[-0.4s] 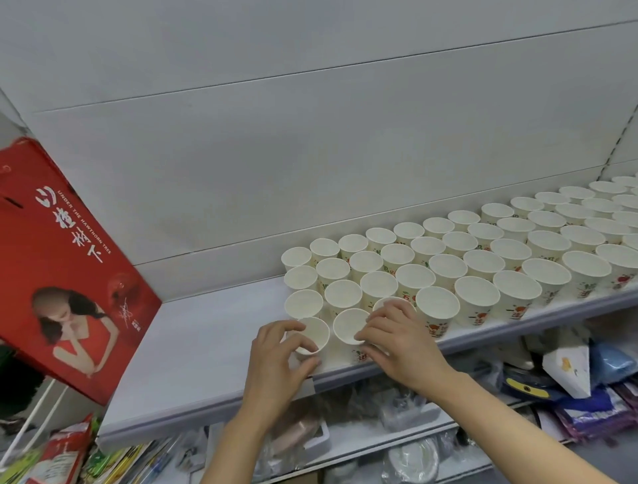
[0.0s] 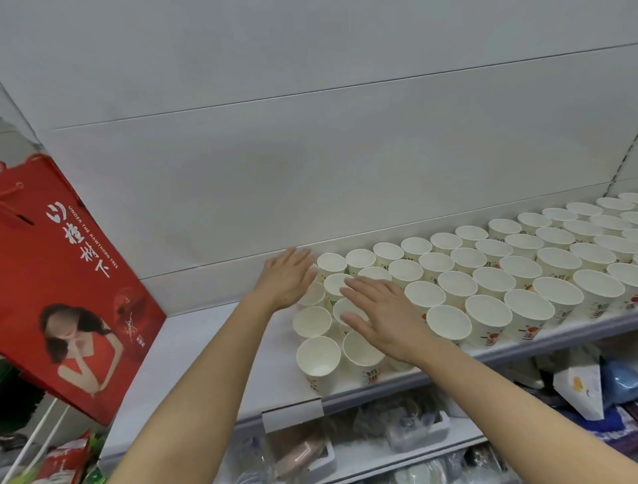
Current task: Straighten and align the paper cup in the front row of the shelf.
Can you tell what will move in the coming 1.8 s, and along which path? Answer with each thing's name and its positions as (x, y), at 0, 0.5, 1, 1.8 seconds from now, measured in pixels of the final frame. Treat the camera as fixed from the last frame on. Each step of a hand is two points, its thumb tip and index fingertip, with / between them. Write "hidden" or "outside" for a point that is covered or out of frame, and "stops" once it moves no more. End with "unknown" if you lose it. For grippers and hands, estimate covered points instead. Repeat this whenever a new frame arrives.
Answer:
left hand: (314, 267)/(314, 255) (325, 274)/(321, 259) (402, 364)/(387, 335) (425, 345)/(411, 326)
right hand: (343, 311)/(341, 289) (326, 303)/(332, 277) (450, 344)/(450, 328) (460, 339)/(458, 325)

